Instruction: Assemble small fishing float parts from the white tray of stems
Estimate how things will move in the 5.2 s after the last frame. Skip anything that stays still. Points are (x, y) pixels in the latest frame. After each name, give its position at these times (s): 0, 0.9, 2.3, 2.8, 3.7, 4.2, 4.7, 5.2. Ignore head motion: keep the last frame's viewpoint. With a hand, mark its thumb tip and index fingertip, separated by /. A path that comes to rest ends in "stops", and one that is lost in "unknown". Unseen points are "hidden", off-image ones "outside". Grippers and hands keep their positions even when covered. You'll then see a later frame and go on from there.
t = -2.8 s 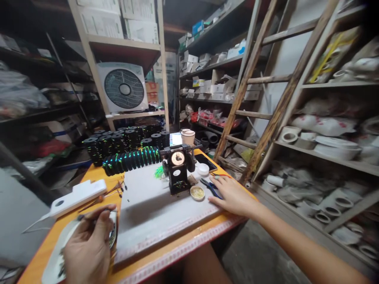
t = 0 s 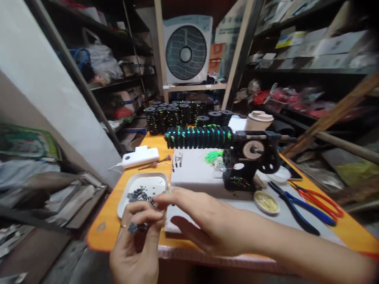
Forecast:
left hand: (159, 216)/(160, 222) (165, 209)/(165, 211) (151, 222)/(153, 231) (139, 225)/(144, 235) (103, 248)/(105, 251) (158, 209)/(162, 212) (157, 211)/(157, 214) (185, 182)/(182, 174)
right hand: (176, 224)/(157, 207) (168, 204)/(166, 213) (171, 218)/(162, 225) (172, 224)/(170, 232) (182, 205)/(180, 217) (181, 191)/(175, 199) (192, 161)/(188, 158) (190, 217)/(193, 231)

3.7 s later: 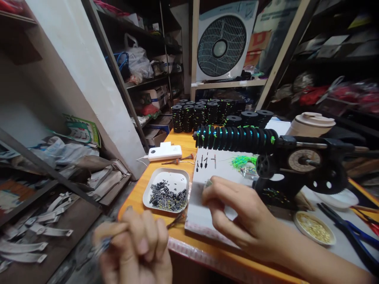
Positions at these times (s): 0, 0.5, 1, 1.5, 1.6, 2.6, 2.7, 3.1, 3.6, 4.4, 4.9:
bundle of wires with orange and black beads: (179, 218) (179, 218) (179, 218) (179, 218) (179, 218) (186, 212) (189, 211) (189, 207) (166, 218) (166, 224) (176, 231)
left hand: (140, 230)/(140, 233) (187, 206)/(190, 210) (183, 207)/(180, 210) (213, 184)/(208, 175) (216, 185)/(214, 184) (188, 217)/(185, 223) (194, 214)/(189, 221) (197, 210)/(194, 210) (181, 216)/(178, 221) (181, 222)/(178, 232) (188, 223)/(188, 234)
right hand: (211, 208)/(209, 219) (209, 193)/(201, 200) (222, 164)/(217, 160) (214, 222)/(217, 237) (216, 242)/(219, 259) (201, 220)/(193, 224) (201, 216)/(193, 218) (205, 207)/(200, 213) (203, 214)/(196, 220) (202, 220)/(197, 226) (204, 220)/(200, 233)

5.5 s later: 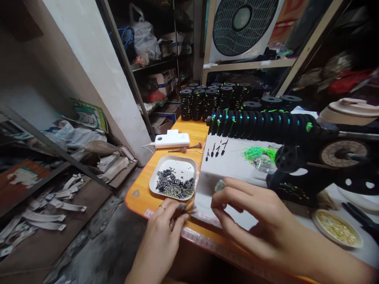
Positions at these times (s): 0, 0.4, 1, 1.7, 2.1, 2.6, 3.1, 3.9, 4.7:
bundle of wires with orange and black beads: (187, 210) (197, 206) stops
tiny dark float sleeve: hidden hidden hidden hidden hidden hidden hidden (164, 169) (191, 187)
left hand: (186, 214)/(189, 212) (185, 195)/(187, 195) (203, 202)/(205, 214) (191, 205)/(189, 221) (186, 208)/(181, 228) (185, 208)/(182, 227) (188, 216)/(190, 222) (165, 172)/(167, 172) (191, 183)/(186, 190)
right hand: (221, 207)/(218, 218) (211, 200)/(205, 206) (213, 198)/(207, 203) (216, 204)/(205, 210) (210, 219)/(203, 221) (213, 211)/(201, 219) (211, 220)/(202, 226) (220, 213)/(210, 226) (220, 202)/(218, 211)

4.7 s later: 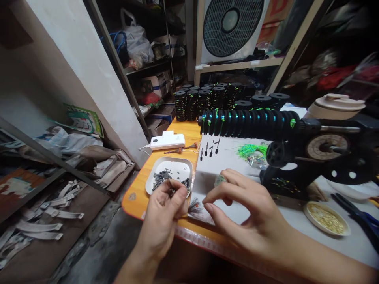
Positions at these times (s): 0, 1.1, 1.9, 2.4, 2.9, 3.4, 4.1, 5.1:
tiny dark float sleeve: (185, 188) (195, 203) (202, 198) (215, 167) (226, 145) stops
left hand: (185, 184)/(181, 191) (193, 199)/(190, 203) (195, 197)/(192, 202) (204, 208)/(203, 219) (184, 220)/(177, 219) (193, 202)/(193, 202) (192, 206)/(190, 211) (188, 209)/(189, 217)
right hand: (213, 201)/(211, 210) (215, 211)/(223, 223) (210, 199)/(208, 208) (229, 159)/(221, 160) (203, 237)/(192, 234) (207, 201)/(199, 209) (206, 204)/(198, 211) (205, 214)/(200, 220)

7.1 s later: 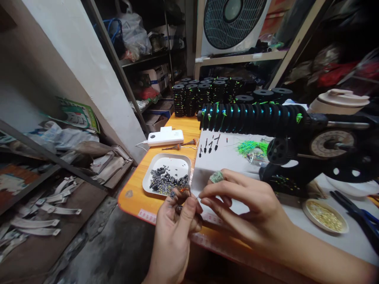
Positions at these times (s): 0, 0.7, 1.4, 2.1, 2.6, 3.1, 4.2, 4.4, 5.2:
bundle of wires with orange and black beads: (184, 192) (170, 205) (188, 224) (174, 212) (169, 214) (171, 211) (172, 208) (178, 206) (169, 209)
left hand: (192, 195)/(190, 197) (184, 203)/(181, 207) (202, 224)/(203, 231) (186, 208)/(186, 217) (182, 208)/(182, 219) (184, 206)/(183, 217) (187, 204)/(186, 215) (190, 201)/(189, 212) (170, 208)/(174, 206)
right hand: (208, 199)/(203, 203) (202, 215)/(202, 215) (209, 201)/(213, 218) (216, 195)/(212, 204) (202, 216)/(201, 221) (205, 210)/(204, 218) (202, 216)/(201, 213) (204, 209)/(198, 210) (211, 205)/(207, 213)

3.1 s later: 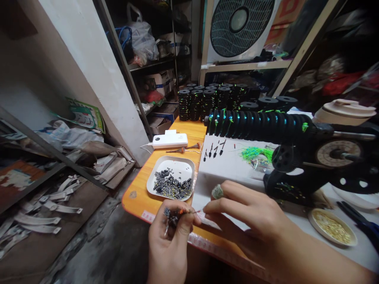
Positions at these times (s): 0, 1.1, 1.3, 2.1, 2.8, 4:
bundle of wires with orange and black beads: (179, 212) (181, 210) (186, 208) (174, 211) stops
left hand: (191, 209)/(189, 219) (193, 206)/(192, 218) (196, 204)/(194, 215) (174, 210)/(178, 209) (208, 206)/(209, 213) (194, 214)/(197, 227)
right hand: (211, 213)/(210, 221) (209, 219)/(208, 217) (211, 212)/(205, 213) (217, 208)/(214, 216) (211, 202)/(205, 206) (210, 219)/(199, 213)

